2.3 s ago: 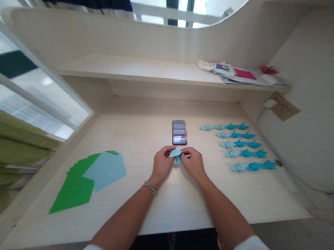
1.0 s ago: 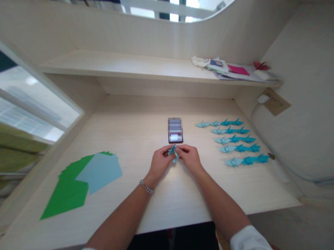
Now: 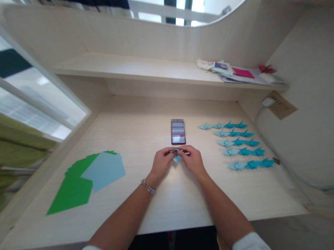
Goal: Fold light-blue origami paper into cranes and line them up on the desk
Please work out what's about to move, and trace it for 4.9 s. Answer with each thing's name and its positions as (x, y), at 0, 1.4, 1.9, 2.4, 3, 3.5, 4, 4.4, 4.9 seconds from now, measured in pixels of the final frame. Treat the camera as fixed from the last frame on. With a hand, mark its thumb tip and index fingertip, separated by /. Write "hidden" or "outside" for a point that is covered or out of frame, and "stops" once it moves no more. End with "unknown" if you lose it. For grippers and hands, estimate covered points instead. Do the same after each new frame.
left hand: (177, 153)/(179, 149) (176, 153)/(177, 148) (176, 151)/(175, 148) (175, 150)/(173, 147) (173, 149)/(172, 147) (176, 151)/(176, 147) (173, 148)/(177, 145) (176, 150)/(179, 147) (178, 152)/(179, 150)
right hand: (179, 152)/(177, 149) (177, 154)/(180, 152) (176, 155)/(179, 151) (174, 155)/(179, 154) (173, 161)/(178, 153) (178, 152)/(178, 149) (181, 150)/(180, 148) (180, 151)/(179, 150) (180, 153)/(179, 150)

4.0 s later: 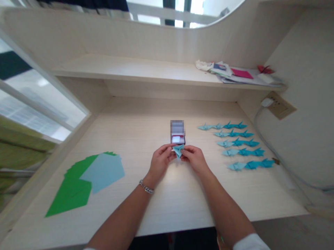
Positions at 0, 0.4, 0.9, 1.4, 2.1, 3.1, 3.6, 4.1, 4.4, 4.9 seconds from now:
folded light-blue origami paper: (178, 151) (180, 154) (180, 153) (179, 155) (178, 155) (180, 161) (181, 162) (178, 156) (179, 153) (180, 153)
left hand: (172, 149)/(176, 146) (176, 151)/(178, 148) (178, 152)/(179, 150) (178, 154)/(178, 151) (178, 153)/(178, 153) (181, 157)/(181, 159) (182, 158)/(182, 161) (178, 153)/(177, 153) (179, 154)/(178, 150) (180, 155)/(178, 149)

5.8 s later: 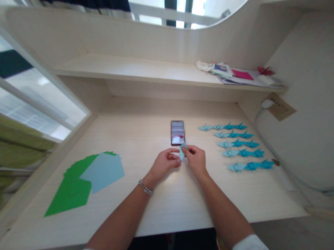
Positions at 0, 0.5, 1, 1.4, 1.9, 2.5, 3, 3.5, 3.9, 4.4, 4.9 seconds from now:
folded light-blue origami paper: (183, 152) (181, 151) (178, 154) (177, 157) (177, 158) (178, 153) (181, 155) (181, 155) (178, 154) (176, 149) (177, 153)
left hand: (182, 162)/(181, 153) (183, 161)/(182, 167) (177, 154)/(177, 151) (177, 155)/(176, 152) (176, 156)/(176, 153) (178, 155)/(177, 151) (183, 162)/(180, 164) (182, 159)/(180, 164) (178, 152)/(178, 157) (175, 151)/(175, 152) (176, 151)/(175, 152)
right hand: (184, 148)/(182, 147) (182, 149)/(181, 150) (179, 155)/(177, 150) (180, 155)/(178, 151) (182, 155)/(179, 153) (180, 153)/(183, 153) (179, 155)/(179, 153) (180, 151)/(180, 151) (180, 151)/(181, 158) (173, 157)/(176, 162) (179, 152)/(179, 156)

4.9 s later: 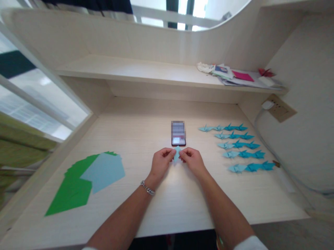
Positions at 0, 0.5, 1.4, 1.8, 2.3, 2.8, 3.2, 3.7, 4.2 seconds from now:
right hand: (179, 152)/(180, 156) (181, 152)/(180, 148) (180, 156)/(183, 153) (180, 154)/(180, 154) (178, 155)/(180, 156) (178, 156)/(179, 153) stops

